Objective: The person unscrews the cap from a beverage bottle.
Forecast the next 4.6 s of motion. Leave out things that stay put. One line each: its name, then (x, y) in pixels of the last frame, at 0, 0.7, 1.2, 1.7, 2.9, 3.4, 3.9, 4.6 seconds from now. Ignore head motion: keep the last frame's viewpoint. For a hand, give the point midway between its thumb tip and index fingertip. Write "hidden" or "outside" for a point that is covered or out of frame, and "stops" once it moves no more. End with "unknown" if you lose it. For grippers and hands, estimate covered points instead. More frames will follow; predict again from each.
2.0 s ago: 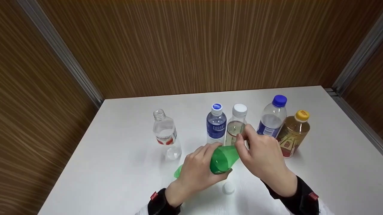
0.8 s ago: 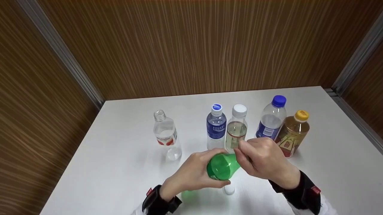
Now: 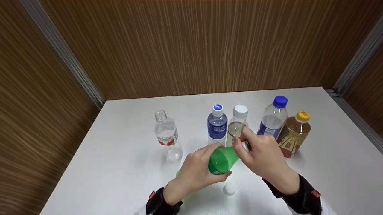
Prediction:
left hand: (230, 158) (232, 166) (231, 162) (229, 156) (233, 165) (230, 160) (231, 162) (229, 157)
right hand: (242, 140) (244, 150) (239, 148) (241, 139) (243, 148) (238, 142) (239, 146) (237, 140)

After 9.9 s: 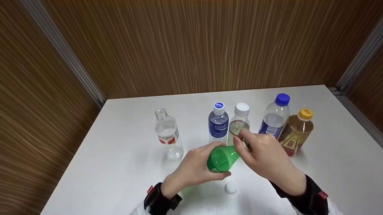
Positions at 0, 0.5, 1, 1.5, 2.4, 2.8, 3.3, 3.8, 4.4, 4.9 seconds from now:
green plastic soda bottle: (211, 165) (211, 167) (211, 166) (210, 164) (206, 159) (205, 157) stops
white bottle cap with QR code: hidden hidden hidden (258, 141) (262, 147) (257, 158) (252, 168) (248, 178) (245, 182) (245, 182)
left hand: (230, 159) (232, 161) (232, 160) (230, 158) (225, 149) (223, 146) stops
right hand: (241, 141) (240, 142) (242, 141) (251, 136) (256, 143) (252, 156) (250, 168) (247, 178) (247, 183) (245, 184)

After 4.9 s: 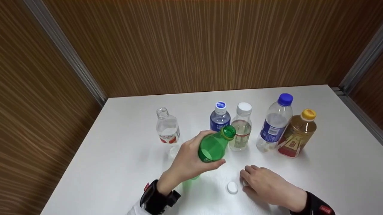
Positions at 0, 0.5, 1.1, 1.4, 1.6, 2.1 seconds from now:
right hand: (247, 184) (246, 184) (244, 178) (245, 165) (246, 157) unknown

